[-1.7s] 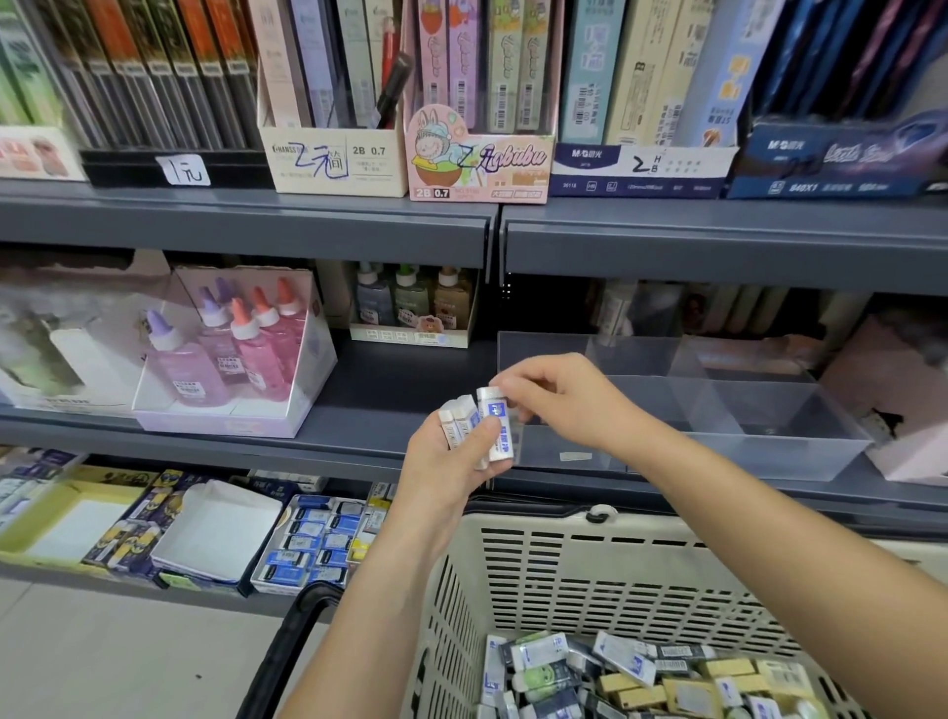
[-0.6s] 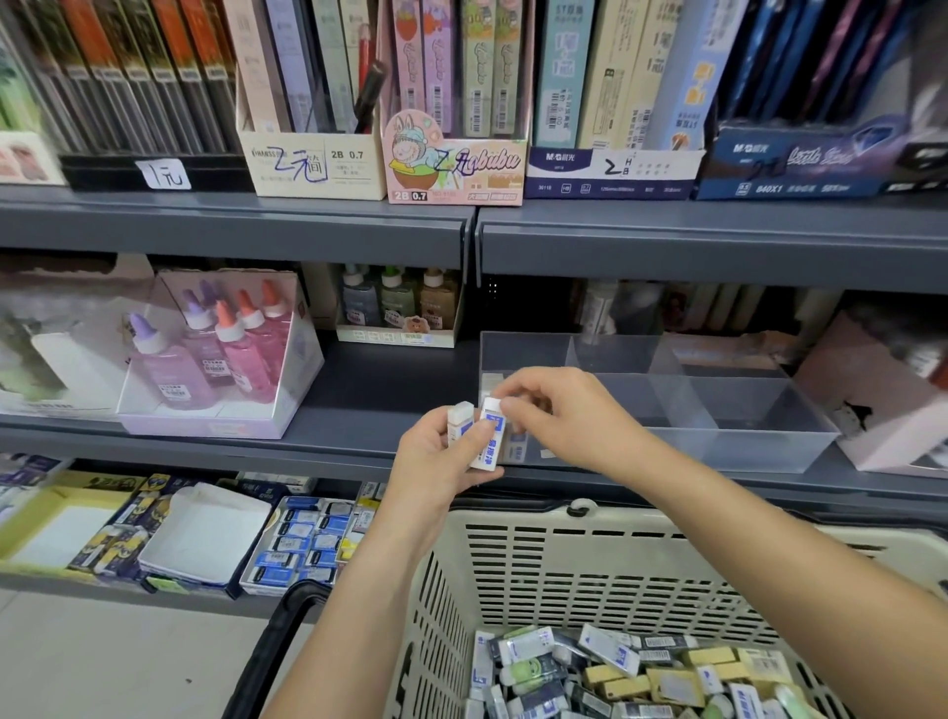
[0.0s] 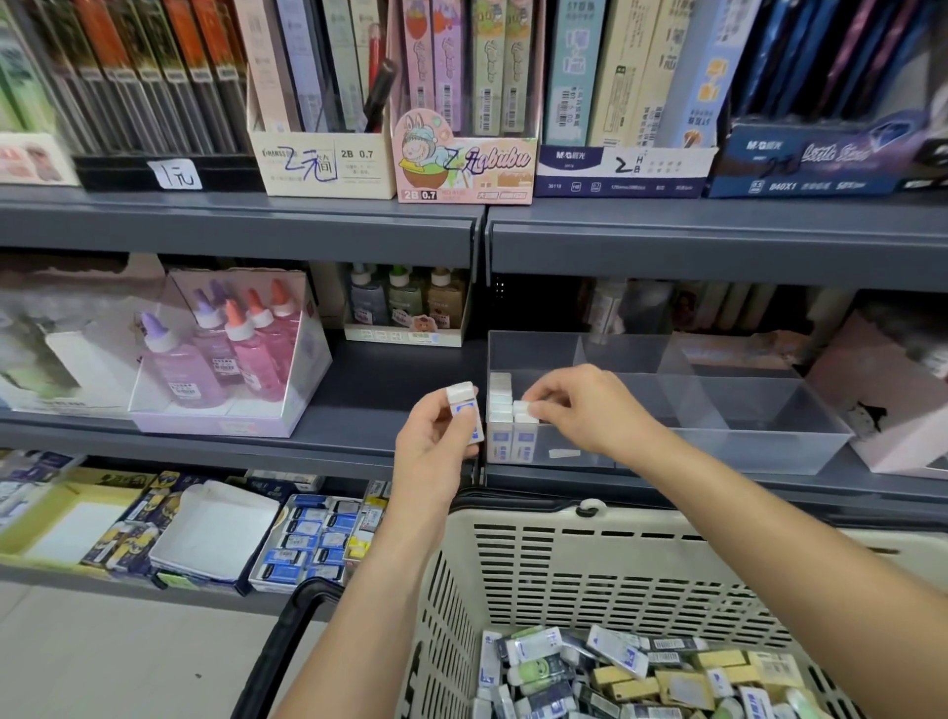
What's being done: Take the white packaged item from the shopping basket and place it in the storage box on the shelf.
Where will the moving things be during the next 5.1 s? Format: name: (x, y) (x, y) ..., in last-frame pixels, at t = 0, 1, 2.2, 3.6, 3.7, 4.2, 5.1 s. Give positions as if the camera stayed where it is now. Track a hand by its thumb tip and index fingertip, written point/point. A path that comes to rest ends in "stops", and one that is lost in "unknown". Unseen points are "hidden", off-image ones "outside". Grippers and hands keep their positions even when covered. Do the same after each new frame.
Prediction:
white eraser with blue label: (465, 412) (526, 396) hidden hidden hidden hidden hidden
bunch of white erasers with blue labels: hidden hidden (544, 645) (579, 657) (577, 660) (579, 667) (535, 663)
left hand: (469, 409)/(476, 389) (487, 433)/(493, 410) (529, 645)/(523, 617) (565, 611)/(556, 633) (562, 609)/(552, 630) (592, 636)/(595, 640) (571, 664)/(558, 643)
right hand: (527, 400)/(520, 401) (531, 385)/(524, 390) (642, 693)/(632, 670) (623, 702)/(588, 638) (623, 697)/(594, 642) (599, 670)/(588, 660) (609, 717)/(599, 704)

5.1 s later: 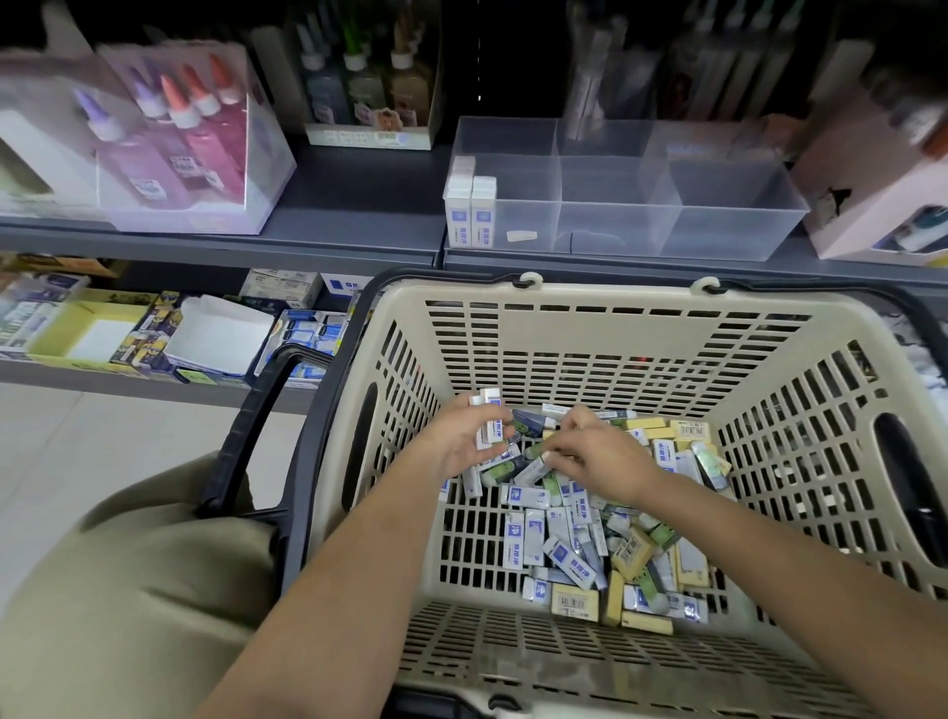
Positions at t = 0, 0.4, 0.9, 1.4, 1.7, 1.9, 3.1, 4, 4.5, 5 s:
bunch of white erasers with blue labels: (487, 420) (513, 441) (492, 421) (509, 414) (505, 419) (508, 420) (442, 220) (429, 205) (433, 211) (423, 215)
white eraser with blue label: hidden hidden hidden hidden (578, 497) (575, 494) (524, 194) (482, 173) hidden hidden
white eraser with blue label: hidden hidden hidden hidden hidden hidden hidden (452, 198) (479, 184) (494, 147)
left hand: (516, 418)/(509, 407) (539, 426)/(539, 429) (521, 410)/(512, 409) (534, 402)/(530, 404) (530, 412)/(524, 411) (528, 415)/(520, 412) (456, 200)/(440, 189) (445, 189)/(432, 181) (459, 189)/(448, 184) (431, 197)/(429, 187)
right hand: (543, 454)/(539, 448) (541, 419)/(534, 412) (539, 486)/(541, 480) (534, 425)/(529, 420) (586, 458)/(581, 461) (572, 508)/(575, 466) (556, 180)/(545, 168) (489, 160)/(484, 165) (486, 140)/(477, 153) (503, 133)/(496, 131)

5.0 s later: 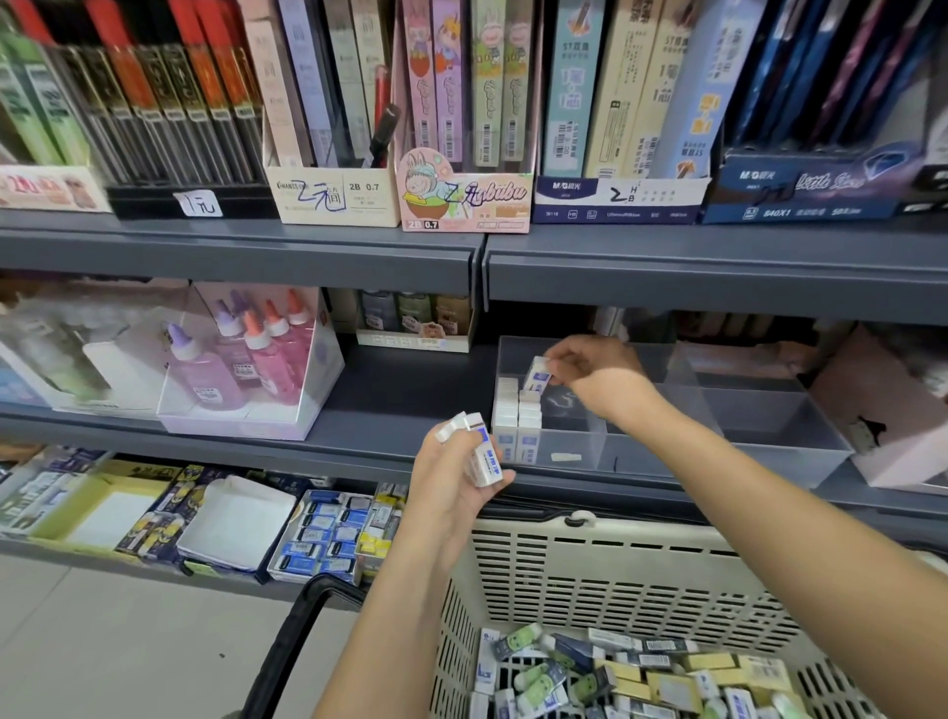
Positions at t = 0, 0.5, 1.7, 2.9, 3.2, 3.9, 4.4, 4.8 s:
bunch of white erasers with blue labels: (474, 446) (477, 435) (470, 428) (496, 391) (489, 394) (467, 428) (481, 428) (482, 435)
white eraser with blue label: hidden (496, 431) (539, 373) hidden hidden hidden hidden hidden
white eraser with blue label: hidden hidden (481, 430) (535, 369) (535, 378) (528, 389) hidden hidden
white eraser with blue label: hidden hidden hidden hidden hidden (496, 432) (515, 431) (572, 391)
left hand: (482, 430)/(480, 419) (492, 417)/(488, 411) (484, 411)/(477, 402) (508, 388)/(513, 391) (499, 396)/(505, 393) (494, 413)/(487, 409) (507, 435)/(516, 419) (484, 426)/(494, 411)
right hand: (546, 364)/(540, 365) (529, 374)/(521, 377) (547, 358)/(547, 356) (543, 351)/(541, 352) (546, 368)/(543, 369) (552, 387)/(532, 380) (530, 385)/(521, 395) (586, 370)/(570, 368)

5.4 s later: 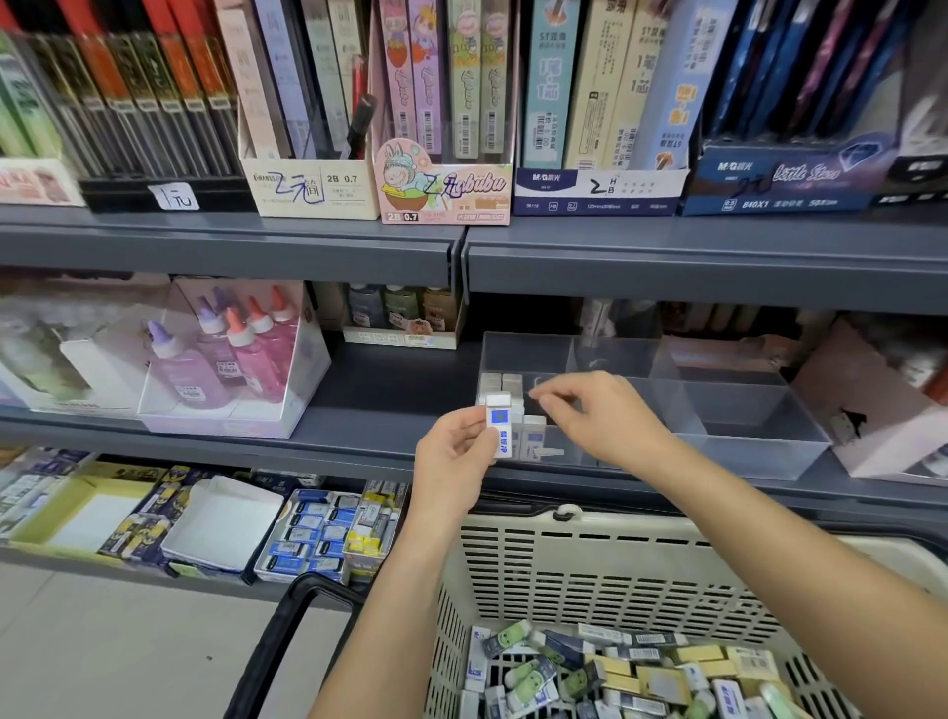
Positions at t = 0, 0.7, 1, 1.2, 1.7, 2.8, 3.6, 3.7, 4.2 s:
bunch of white erasers with blue labels: (499, 424) (534, 414) (533, 415) (535, 415) hidden hidden hidden hidden hidden
left hand: (496, 431)/(496, 407) (484, 435)/(481, 403) (482, 437)/(477, 402) (482, 456)/(489, 426) (503, 634)/(504, 626) (467, 701)/(474, 659) outside/(521, 702) outside/(528, 707) outside/(504, 704)
right hand: (538, 394)/(522, 392) (540, 392)/(533, 397) (541, 399)/(525, 403) (574, 394)/(553, 390) (641, 689)/(623, 686) outside/(471, 694) outside outside outside

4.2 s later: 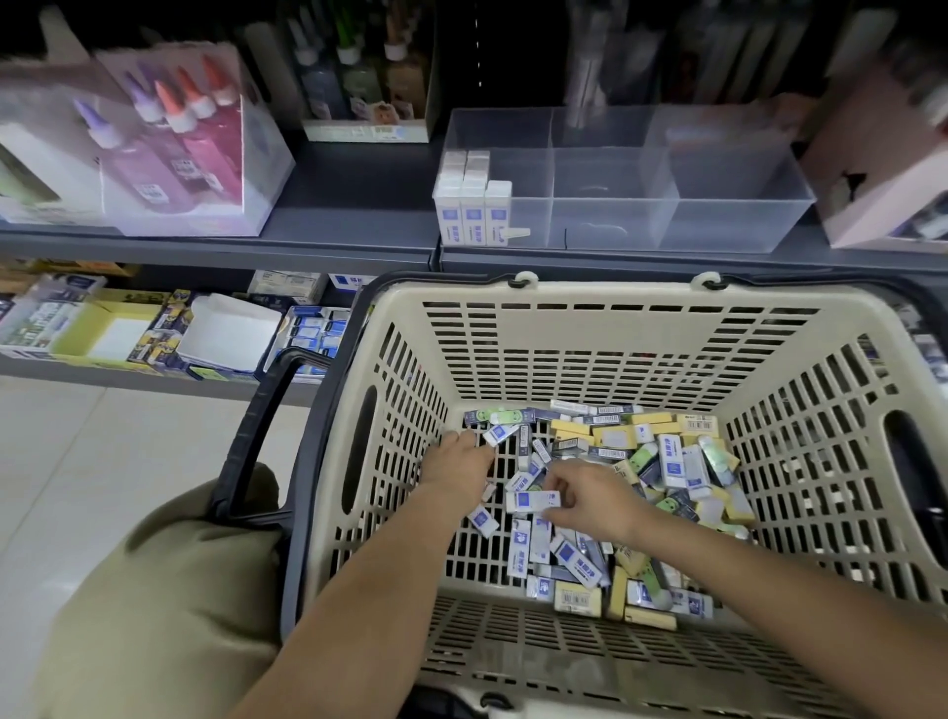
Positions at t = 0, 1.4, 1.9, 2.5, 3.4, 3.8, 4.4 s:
bunch of white erasers with blue labels: hidden (479, 430) (481, 439) (474, 442) (488, 466) (466, 432) (464, 420)
white eraser with blue label: hidden hidden hidden hidden (522, 471) (483, 429) (477, 419)
left hand: (468, 479)/(480, 459) (490, 415)/(502, 405) (500, 417)/(511, 426) (509, 431)/(501, 424) (527, 462)/(523, 456) (492, 432)/(485, 422) (495, 406)/(485, 407)
right hand: (540, 511)/(544, 490) (501, 526)/(498, 504) (518, 436)/(530, 447) (530, 437)/(522, 439) (519, 446)/(513, 442) (517, 426)/(511, 426) (501, 435)/(504, 416)

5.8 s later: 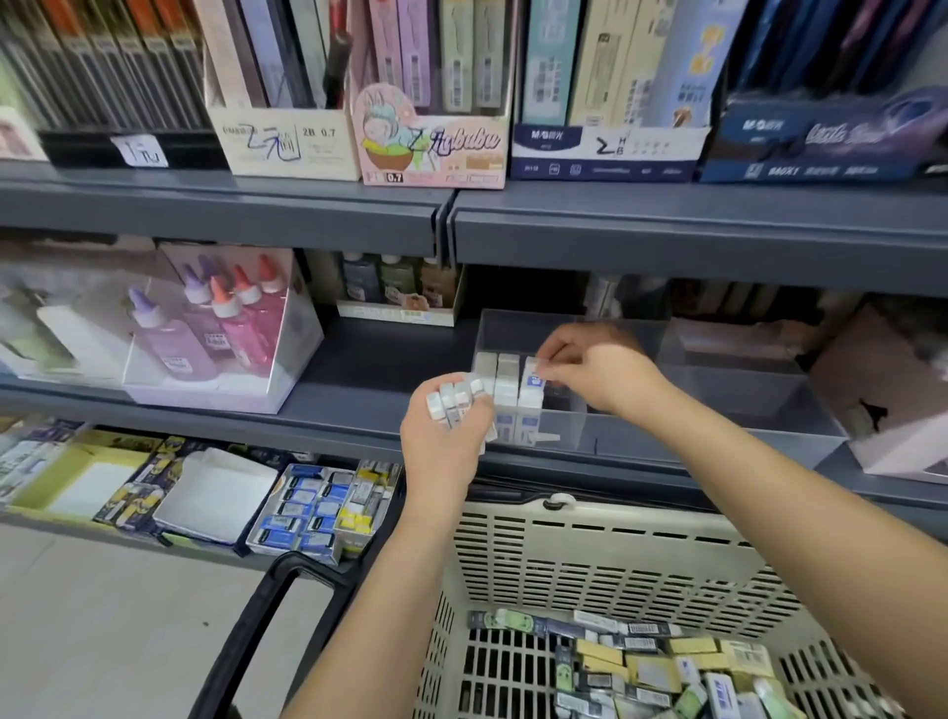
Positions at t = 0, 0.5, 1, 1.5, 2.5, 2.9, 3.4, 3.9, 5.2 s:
bunch of white erasers with blue labels: (458, 402) (477, 412) (491, 419) (468, 413) (456, 404) (444, 400) (452, 405) (449, 412) (481, 398)
white eraser with blue label: (483, 400) (508, 410) (536, 426) (540, 369) (531, 378) hidden hidden hidden hidden
white eraser with blue label: hidden hidden hidden (487, 419) (561, 342) (532, 365) hidden hidden hidden
white eraser with blue label: hidden hidden hidden hidden (472, 410) (473, 399) (497, 399) (557, 325) (532, 366)
left hand: (480, 395)/(468, 378) (497, 397)/(493, 389) (537, 415)/(522, 402) (489, 390)/(487, 387) (467, 382)/(472, 376) (474, 398)/(476, 374) (492, 401)/(501, 380) (472, 405)/(467, 380) (487, 385)/(493, 383)
right hand: (534, 367)/(539, 367) (529, 354)/(511, 366) (524, 394)/(529, 395) (537, 355)/(533, 353) (572, 317)/(573, 317) (535, 354)/(529, 359) (512, 349)/(507, 362) (573, 311)/(568, 303) (545, 354)/(534, 361)

